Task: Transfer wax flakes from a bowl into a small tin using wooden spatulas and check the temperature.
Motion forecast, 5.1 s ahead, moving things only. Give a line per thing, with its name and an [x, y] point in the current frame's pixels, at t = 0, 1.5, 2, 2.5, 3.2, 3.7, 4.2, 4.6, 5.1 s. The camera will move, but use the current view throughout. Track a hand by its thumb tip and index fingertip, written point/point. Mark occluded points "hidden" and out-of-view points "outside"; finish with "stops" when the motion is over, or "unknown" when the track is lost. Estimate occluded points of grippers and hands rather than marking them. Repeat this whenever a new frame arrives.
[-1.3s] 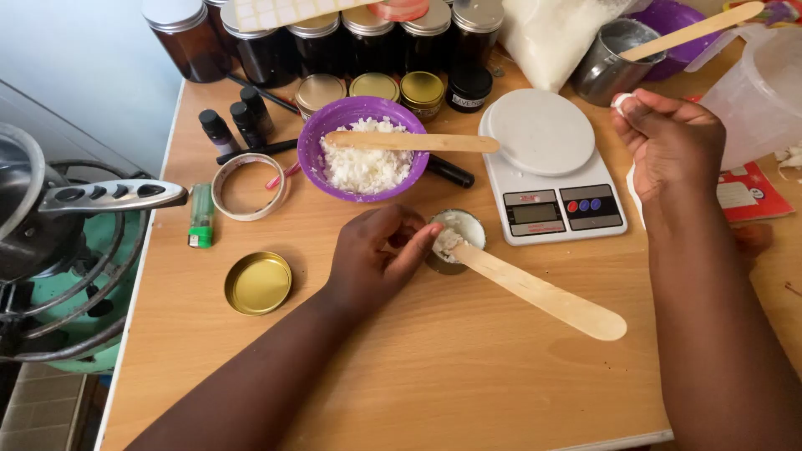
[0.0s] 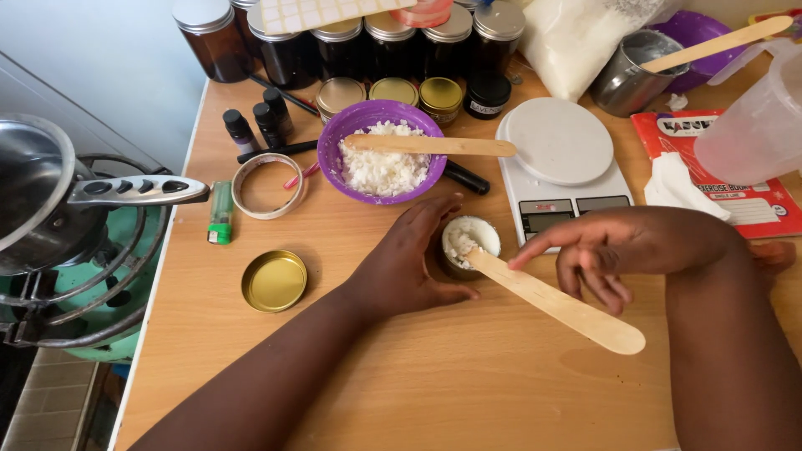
small round metal tin: [469, 247] [464, 235] [410, 122] [393, 105] [389, 95] [388, 88] [330, 55] [444, 270] [450, 262]
wooden spatula: [554, 301] [612, 198] [533, 93] [498, 146] [501, 135] [515, 136] [487, 149] [480, 155] [468, 154]
left hand: [475, 302]/[458, 195] [469, 255]/[449, 190] [406, 148]/[410, 83] [390, 117]/[410, 96] [397, 114]/[403, 101] [391, 108]/[409, 96] [363, 68]/[291, 12] [472, 316]/[428, 249] [466, 292]/[428, 227]
right hand: [582, 257]/[512, 266] [629, 202]/[590, 186] [617, 58]/[523, 82] [535, 137]/[496, 146] [566, 107]/[518, 130] [557, 133]/[524, 134] [512, 150]/[491, 146] [491, 162]/[493, 134] [485, 181]/[513, 132]

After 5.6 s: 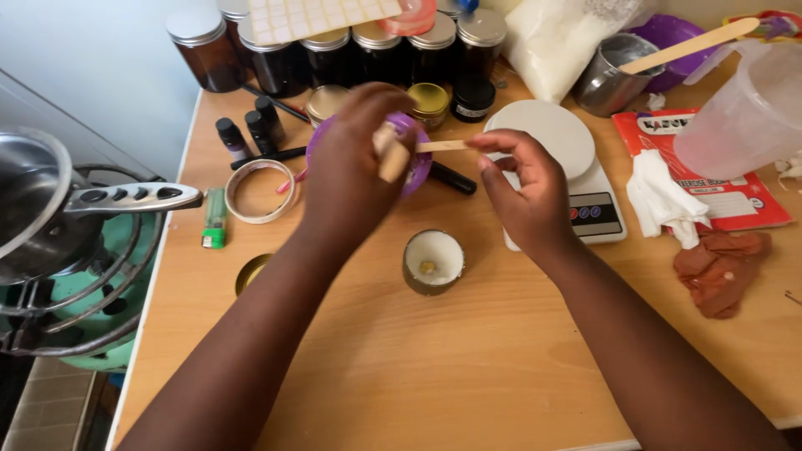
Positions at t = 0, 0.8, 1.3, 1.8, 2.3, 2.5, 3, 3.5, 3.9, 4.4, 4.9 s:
wooden spatula: [393, 153] [261, 166] [319, 191] [311, 184] [308, 180] [308, 180] [287, 170] [307, 163] [310, 176] [317, 183] [320, 182]
wooden spatula: [441, 145] [417, 155] [407, 150] [386, 163] [401, 158] [403, 158] [419, 163] [417, 158] [417, 157] [385, 168] [401, 161]
left hand: [415, 128]/[416, 106] [254, 143]/[263, 176] [329, 160]/[339, 201] [314, 155]/[331, 201] [304, 148]/[323, 199] [306, 149]/[323, 201] [285, 142]/[302, 191] [303, 147]/[286, 154] [323, 158]/[318, 170] [344, 181]/[336, 199] [336, 196]/[323, 218]
right hand: [479, 159]/[475, 138] [462, 174]/[454, 167] [457, 175]/[446, 154] [454, 195]/[427, 172] [468, 185]/[438, 162] [468, 184]/[440, 163] [461, 184]/[444, 164] [460, 182]/[448, 157] [462, 180]/[450, 156] [452, 198]/[426, 173] [464, 189]/[435, 166]

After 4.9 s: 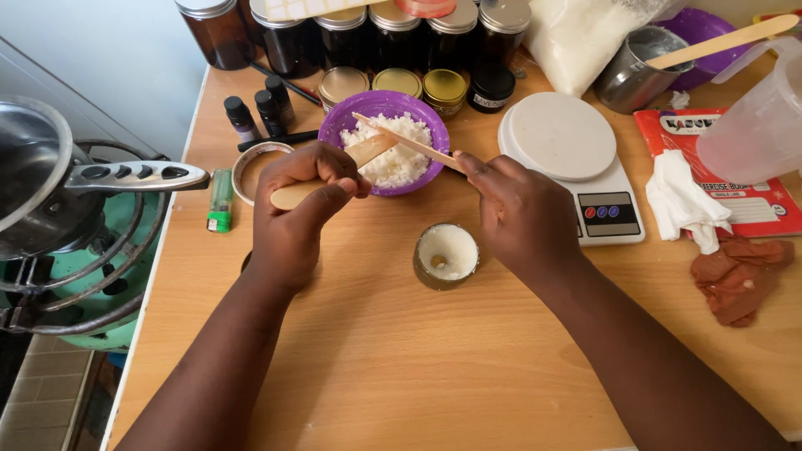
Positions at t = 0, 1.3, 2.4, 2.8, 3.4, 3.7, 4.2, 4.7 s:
wooden spatula: [338, 168] [362, 180] [301, 148] [337, 154] [362, 172] [350, 168] [313, 153] [379, 184]
wooden spatula: [424, 149] [391, 152] [433, 136] [451, 163] [433, 155] [438, 152] [465, 153] [439, 155]
left hand: [355, 184]/[340, 207] [382, 223]/[354, 249] [224, 118]/[308, 130] [260, 134]/[320, 166] [321, 162]/[364, 198] [312, 157]/[358, 192] [265, 145]/[317, 177] [369, 190]/[393, 218]
right hand: [484, 182]/[456, 156] [475, 190]/[438, 161] [491, 185]/[466, 140] [489, 191]/[459, 156] [479, 182]/[477, 143] [504, 182]/[483, 142] [494, 170]/[489, 156] [484, 176]/[477, 162]

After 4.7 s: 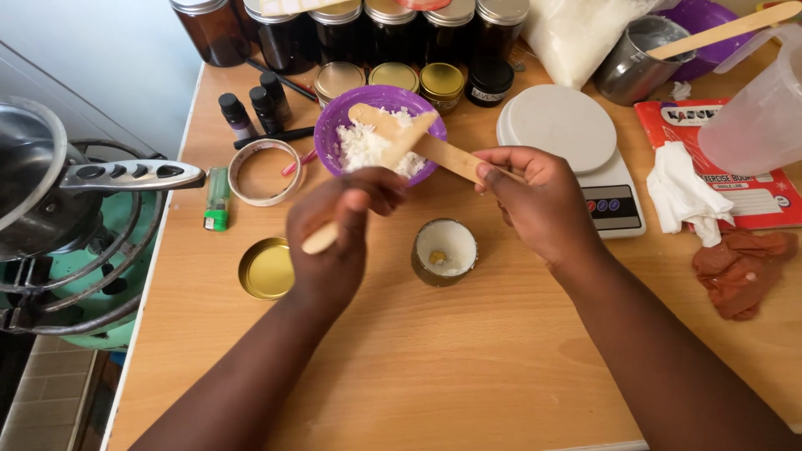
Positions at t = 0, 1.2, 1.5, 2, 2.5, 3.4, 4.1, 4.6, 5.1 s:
wooden spatula: [373, 180] [329, 161] [357, 179] [305, 156] [322, 169] [326, 178] [322, 151] [318, 169] [319, 166]
wooden spatula: [436, 150] [475, 117] [442, 125] [468, 134] [408, 149] [433, 137] [439, 123] [432, 142] [433, 134]
left hand: [363, 186]/[388, 215] [291, 146]/[340, 184] [322, 157]/[369, 200] [261, 132]/[319, 179] [322, 158]/[329, 217] [330, 170]/[331, 226] [283, 162]/[335, 147] [254, 185]/[318, 204] [285, 200]/[330, 213]
right hand: [482, 171]/[474, 157] [537, 138]/[530, 127] [480, 160]/[483, 138] [525, 146]/[513, 137] [491, 171]/[456, 156] [510, 162]/[474, 148] [514, 151]/[486, 131] [512, 159]/[475, 146] [509, 160]/[476, 145]

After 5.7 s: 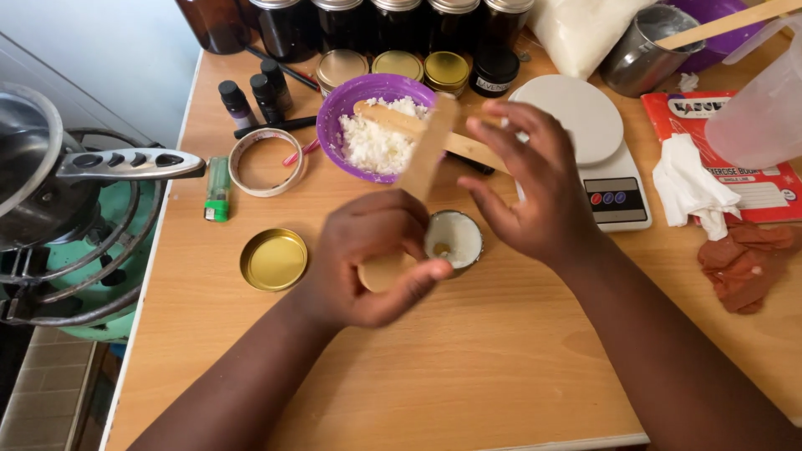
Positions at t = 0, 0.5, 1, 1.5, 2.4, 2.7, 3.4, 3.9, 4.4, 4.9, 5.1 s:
wooden spatula: [411, 188] [554, 169] [547, 132] [547, 159] [524, 179] [522, 165] [544, 188] [533, 161] [540, 201] [532, 162] [535, 163]
left hand: [456, 271]/[420, 265] [460, 251]/[398, 157] [463, 283]/[446, 219] [474, 293]/[454, 203] [467, 283]/[464, 210] [468, 285]/[461, 210] [465, 284]/[463, 208] [467, 288]/[462, 210] [464, 289]/[461, 212] [467, 289]/[461, 212] [459, 286]/[465, 208]
right hand: [461, 178]/[472, 121] [533, 163]/[525, 163] [533, 131]/[531, 116] [576, 124]/[567, 110] [542, 153]/[546, 142] [550, 118]/[550, 112] [562, 173]/[571, 150] [568, 112]/[562, 107] [553, 198]/[545, 175] [564, 114]/[561, 108] [568, 124]/[560, 117]

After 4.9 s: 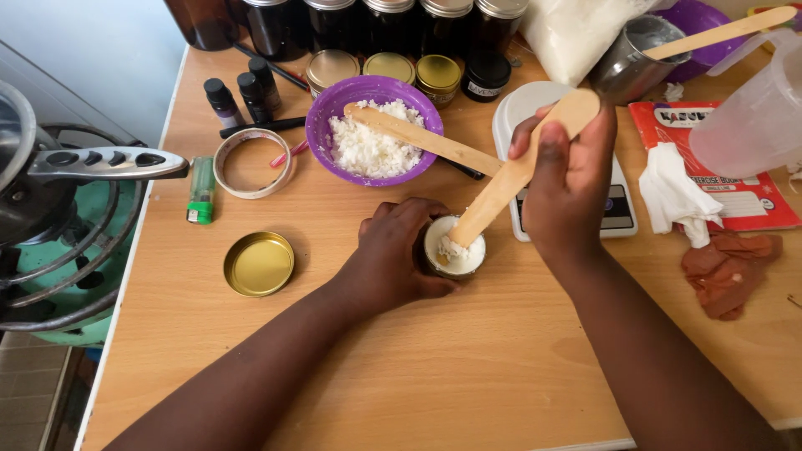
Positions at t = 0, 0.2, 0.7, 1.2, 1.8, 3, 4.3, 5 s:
small round metal tin: [452, 248] [452, 247] [451, 248] [454, 248] [455, 246] [454, 247] [457, 246] [478, 236]
wooden spatula: [523, 168] [526, 169] [532, 202] [523, 169] [548, 204] [542, 203] [542, 206] [512, 191]
left hand: [456, 294]/[451, 216] [448, 291]/[455, 213] [454, 294]/[453, 218] [450, 301]/[452, 208] [454, 291]/[454, 216] [452, 292]/[450, 215] [451, 292]/[456, 216] [443, 267]/[450, 215]
right hand: [555, 121]/[552, 115] [559, 131]/[551, 124] [548, 193]/[548, 173] [551, 128]/[548, 121] [560, 189]/[568, 172] [549, 194]/[553, 175] [560, 205]/[545, 179] [521, 183]/[504, 172]

